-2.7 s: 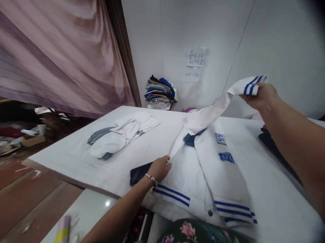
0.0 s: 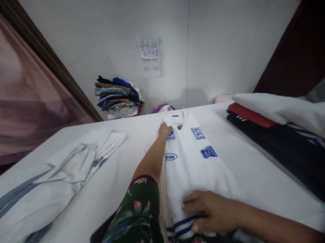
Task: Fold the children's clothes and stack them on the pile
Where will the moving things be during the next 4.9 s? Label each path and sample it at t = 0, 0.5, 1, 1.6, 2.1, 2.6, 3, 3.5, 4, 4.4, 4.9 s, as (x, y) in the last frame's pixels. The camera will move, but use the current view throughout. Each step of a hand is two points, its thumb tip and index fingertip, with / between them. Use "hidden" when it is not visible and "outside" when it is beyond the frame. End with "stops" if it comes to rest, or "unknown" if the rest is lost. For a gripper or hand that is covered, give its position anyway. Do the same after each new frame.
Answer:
white cardigan with blue stripes and patches: (192, 165) (191, 167) (194, 173) (163, 190) (149, 179) (149, 174) (186, 170) (191, 169) (191, 172) (192, 172) (188, 170)
left hand: (172, 126)/(167, 124) (170, 160)/(167, 163) (190, 212)/(188, 189) (120, 199)/(133, 178) (95, 187)/(111, 177) (95, 188)/(110, 179) (138, 150)/(144, 147) (172, 150)/(171, 141) (194, 175)/(192, 160) (194, 175)/(192, 160) (196, 178)/(193, 162)
right hand: (197, 225)/(180, 209) (226, 167)/(222, 160) (227, 184)/(218, 178) (184, 232)/(176, 219) (200, 143)/(203, 139) (199, 126)/(198, 127) (262, 169)/(266, 166) (255, 167)/(250, 167) (224, 162)/(220, 161) (225, 161)/(224, 162) (244, 145)/(244, 137)

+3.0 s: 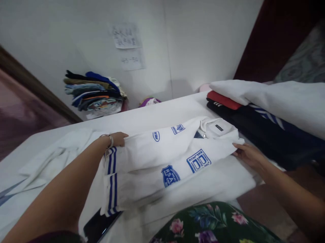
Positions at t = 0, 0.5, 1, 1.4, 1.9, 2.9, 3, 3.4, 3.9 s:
left hand: (123, 145)/(129, 143) (156, 141)/(155, 133) (178, 159)/(176, 147) (178, 159)/(176, 147) (179, 161)/(177, 148) (190, 147)/(186, 139) (194, 145)/(190, 136) (197, 149)/(195, 143) (161, 134)/(160, 132)
right hand: (232, 145)/(235, 142) (223, 144)/(221, 144) (202, 144)/(199, 144) (203, 143)/(203, 144) (218, 127)/(218, 121) (211, 126)/(206, 124) (208, 127)/(204, 125) (209, 130)/(207, 130) (197, 124)/(194, 121)

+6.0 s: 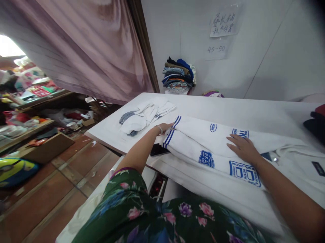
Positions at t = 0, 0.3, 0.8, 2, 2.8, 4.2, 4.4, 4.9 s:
white cardigan with blue stripes and patches: (221, 146) (221, 147) hidden (229, 147) (227, 147) (223, 146) stops
left hand: (175, 123)/(170, 128) (177, 134)/(170, 123) unknown
right hand: (229, 145)/(227, 138) (229, 144)/(227, 139) (228, 144)/(226, 138) (290, 193)/(281, 178) (307, 203)/(290, 177) (236, 153)/(226, 147) (235, 153)/(226, 147) (232, 152)/(229, 142)

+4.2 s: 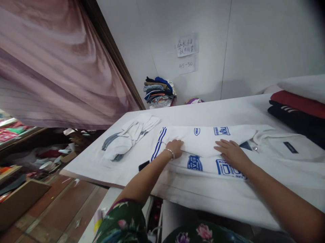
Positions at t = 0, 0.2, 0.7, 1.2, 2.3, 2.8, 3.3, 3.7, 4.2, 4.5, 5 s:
left hand: (181, 149)/(184, 143) (180, 138)/(178, 132) (179, 135)/(174, 129) (187, 139)/(183, 133) (188, 137)/(184, 131) (239, 138)/(238, 135) (234, 129)/(230, 133) (247, 148)/(242, 142) (240, 152)/(235, 142) (241, 152)/(236, 142) unknown
right hand: (223, 152)/(214, 148) (223, 152)/(214, 148) (219, 152)/(214, 142) (225, 142)/(224, 132) (249, 138)/(248, 137) (257, 139)/(251, 133) (248, 138)/(245, 136) (259, 136)/(254, 133) (292, 130)/(286, 124) (291, 148)/(288, 141) (259, 140)/(259, 134)

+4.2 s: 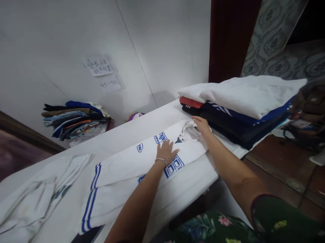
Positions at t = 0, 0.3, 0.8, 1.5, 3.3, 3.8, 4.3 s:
white cardigan with blue stripes and patches: (151, 163) (152, 163) (152, 163) (152, 163) (159, 161) stops
right hand: (194, 121)/(191, 118) (199, 131)/(197, 127) (184, 134)/(183, 129) (171, 144)/(169, 141) (136, 172)/(131, 165) (134, 176)/(131, 170) (133, 177)/(128, 168)

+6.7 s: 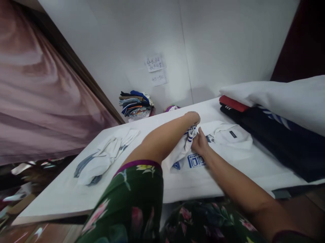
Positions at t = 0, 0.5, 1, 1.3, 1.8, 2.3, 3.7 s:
white cardigan with blue stripes and patches: (198, 148) (207, 142) (204, 142) (205, 142) (204, 142) (203, 142) (212, 142)
left hand: (195, 128)/(197, 125) (201, 112)/(198, 116) (204, 142)/(198, 133) (207, 146)/(201, 136) (199, 144)/(194, 136) (201, 147)/(196, 137) (199, 145)/(195, 136)

